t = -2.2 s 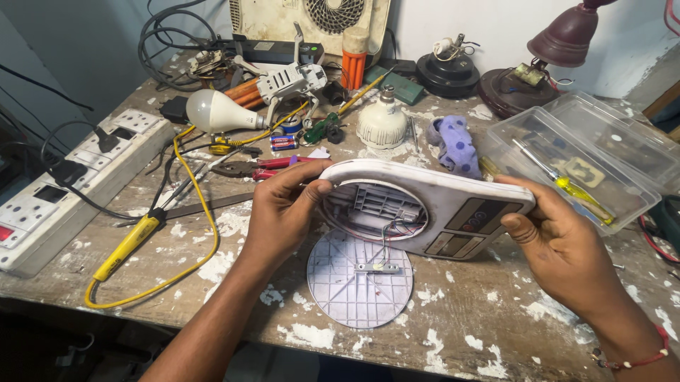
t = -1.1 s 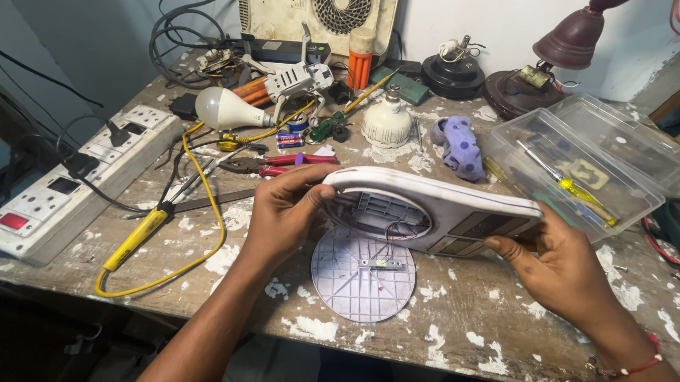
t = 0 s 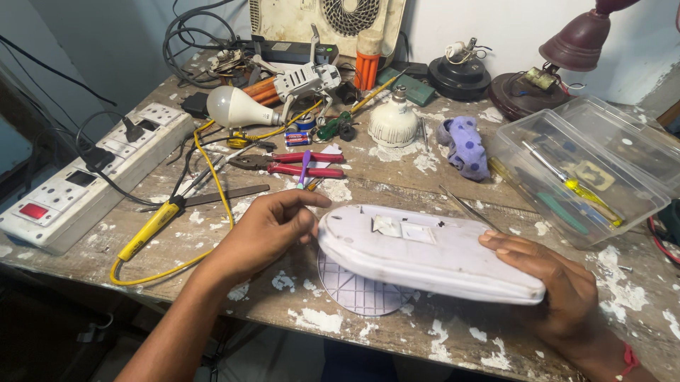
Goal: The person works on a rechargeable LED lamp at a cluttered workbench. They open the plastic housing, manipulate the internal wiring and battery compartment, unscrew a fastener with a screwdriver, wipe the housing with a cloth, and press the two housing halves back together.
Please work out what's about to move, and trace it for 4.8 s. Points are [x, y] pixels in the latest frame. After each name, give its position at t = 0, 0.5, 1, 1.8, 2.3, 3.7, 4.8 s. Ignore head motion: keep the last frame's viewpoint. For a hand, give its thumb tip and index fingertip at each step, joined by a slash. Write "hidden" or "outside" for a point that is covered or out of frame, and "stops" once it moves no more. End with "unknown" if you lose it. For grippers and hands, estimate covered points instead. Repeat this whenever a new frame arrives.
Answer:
white plastic housing base with battery compartment: [423, 248] [410, 257] [407, 265] [400, 274] stops
white plastic housing top with round opening and display: [423, 281] [410, 314] [408, 329] hidden hidden hidden hidden
left hand: [319, 218]/[328, 207] [332, 227]/[327, 234] [328, 249]/[320, 253] [325, 266]/[317, 265] [326, 269]/[315, 270] [329, 271]/[317, 271] [324, 273]/[309, 262]
right hand: [478, 295]/[505, 254] [479, 285]/[490, 274] [476, 284]/[488, 282] [479, 305]/[479, 294] [488, 327]/[477, 301] [494, 325]/[478, 309] [454, 304]/[448, 280]

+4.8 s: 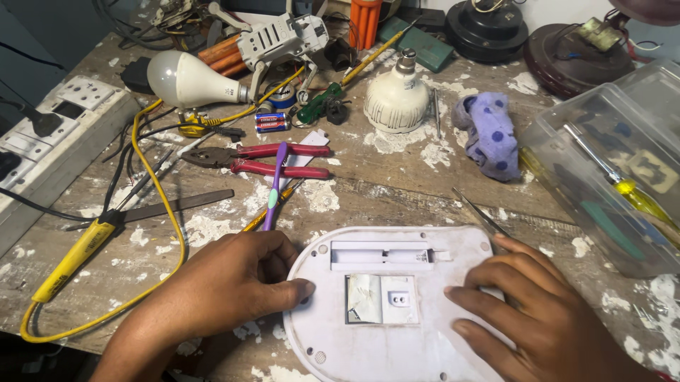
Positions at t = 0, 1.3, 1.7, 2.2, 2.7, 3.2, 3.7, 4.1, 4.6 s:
white plastic housing base with battery compartment: [396, 308] [395, 301] [398, 303] [421, 285] stops
left hand: [306, 295]/[290, 273] [363, 328]/[346, 256] [357, 327]/[352, 250] [408, 276]/[410, 207] [534, 266]/[541, 225] [544, 273]/[537, 242] [524, 266]/[521, 241] [484, 268]/[496, 234] [361, 230]/[358, 192]
right hand: [463, 328]/[458, 299] [454, 324]/[424, 293] [452, 307]/[429, 289] [529, 282]/[512, 252] outside/[676, 270] [638, 269]/[635, 253] [586, 283]/[595, 271] [581, 278]/[588, 274] [590, 283]/[589, 269]

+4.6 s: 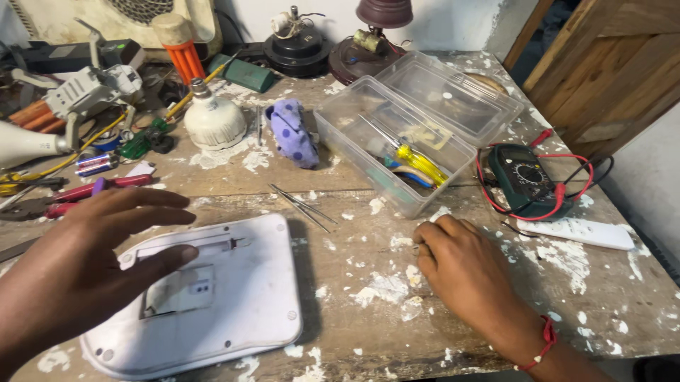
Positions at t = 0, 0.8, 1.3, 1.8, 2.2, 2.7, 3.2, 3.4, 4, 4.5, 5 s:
white plastic housing base with battery compartment: [197, 294] [197, 294] [194, 312] [201, 309] [181, 307] [179, 254] [186, 222] [193, 214] [193, 193] [200, 195] [205, 197]
left hand: [187, 257]/[187, 222] [133, 347]/[118, 249] outside/[143, 273] outside/[148, 275] [136, 371]/[123, 266] [135, 276]/[133, 227] [127, 224]/[136, 232] [125, 212]/[138, 230] [143, 200]/[146, 205] [149, 210]/[155, 204] [147, 217]/[155, 204]
right hand: [424, 250]/[422, 238] [367, 267]/[376, 248] [316, 283]/[335, 265] [332, 274]/[351, 270] [339, 255]/[328, 237] [335, 242]/[302, 208] [313, 198]/[312, 189] [312, 185]/[323, 195] [304, 182]/[315, 186] [317, 195]/[324, 200] [359, 204]/[366, 192]

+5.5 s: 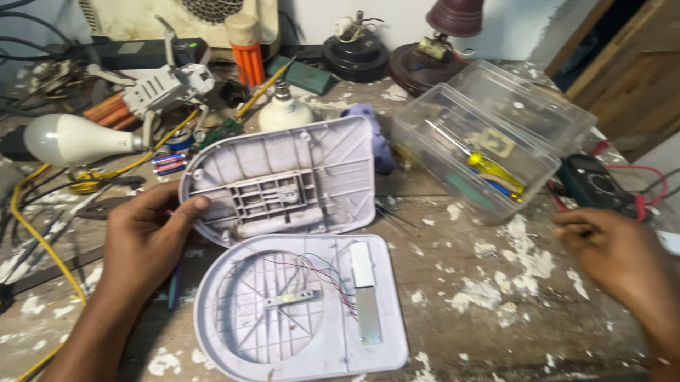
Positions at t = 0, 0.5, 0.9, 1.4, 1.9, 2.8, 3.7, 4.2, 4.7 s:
white plastic housing base with battery compartment: [282, 183] [285, 178] [296, 181] [300, 187] [304, 194] [305, 191] stops
small metal screw: hidden hidden [284, 267] [285, 269] [287, 309] [286, 308] [279, 312] [281, 307] hidden
left hand: [201, 204]/[201, 190] [208, 200]/[206, 185] [218, 203]/[212, 184] [222, 210]/[220, 191] stops
right hand: [567, 243]/[564, 226] [465, 234]/[466, 218] [284, 282]/[288, 263] [292, 280]/[284, 263] [304, 315]/[295, 303] [290, 324]/[292, 304] [286, 324]/[280, 306] [286, 319]/[285, 304] [284, 317]/[289, 305]

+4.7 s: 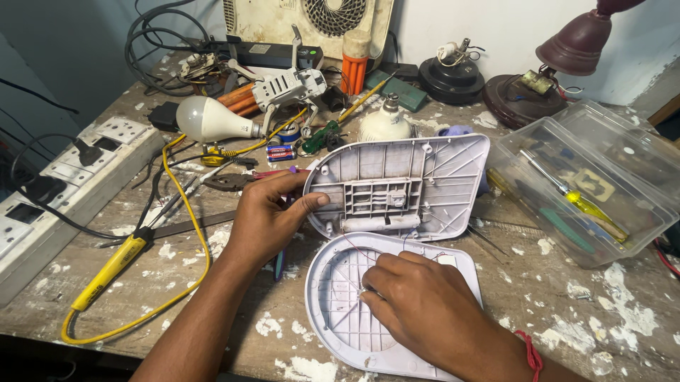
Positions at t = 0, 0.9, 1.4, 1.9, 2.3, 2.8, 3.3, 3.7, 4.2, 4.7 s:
white plastic housing base with battery compartment: [395, 190] [394, 189] [394, 189] [393, 189] [392, 188] [389, 186] [377, 181] [370, 182] [381, 182] [382, 182]
yellow-handled screwdriver: [574, 197] [574, 197] [574, 197] [574, 197] [574, 197] [574, 197] [574, 197] [562, 195] [562, 196] [552, 183]
left hand: [324, 199]/[322, 179] [325, 199]/[322, 180] [324, 200]/[321, 181] [323, 200]/[321, 181] [321, 200]/[320, 180] [319, 198]/[317, 179] [308, 198]/[305, 182] [304, 198]/[299, 182] [312, 198]/[309, 179] [316, 196]/[313, 176]
right hand: [368, 302]/[372, 292] [366, 302]/[370, 291] [383, 299]/[364, 281] [367, 301]/[370, 289] [359, 301]/[374, 297] [359, 304]/[372, 298] [562, 182]/[571, 169] [561, 207]/[568, 193] [572, 188]/[579, 181] [550, 195]/[552, 182]

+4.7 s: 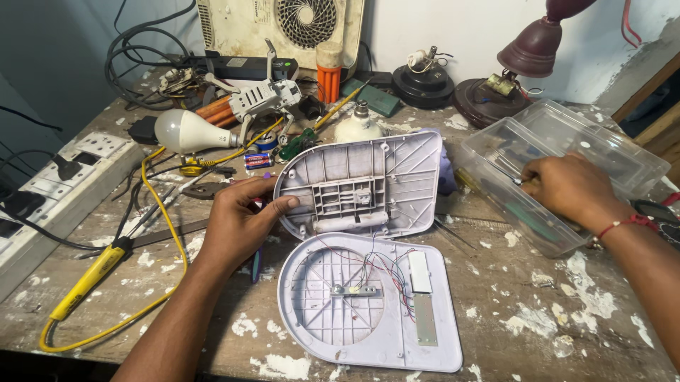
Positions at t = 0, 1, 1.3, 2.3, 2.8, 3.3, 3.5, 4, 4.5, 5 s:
white plastic housing base with battery compartment: [358, 186] [346, 187] [350, 187] [340, 196] [329, 198] [352, 199] stops
yellow-handled screwdriver: [524, 180] [516, 166] [509, 156] [404, 175] [382, 195] [369, 235] [351, 241] [344, 239] [344, 237] [348, 241]
left hand: [294, 202]/[291, 183] [283, 204]/[278, 190] [284, 203]/[280, 189] [279, 208]/[277, 195] [276, 213]/[275, 200] [291, 214]/[288, 197] stops
right hand: [525, 192]/[526, 180] [489, 176]/[506, 163] [495, 165]/[504, 158] [393, 155]/[396, 94] [362, 187]/[358, 110] [411, 209]/[409, 136] [390, 219]/[388, 152] [380, 223]/[377, 159] [367, 231]/[366, 166] [358, 240]/[362, 179]

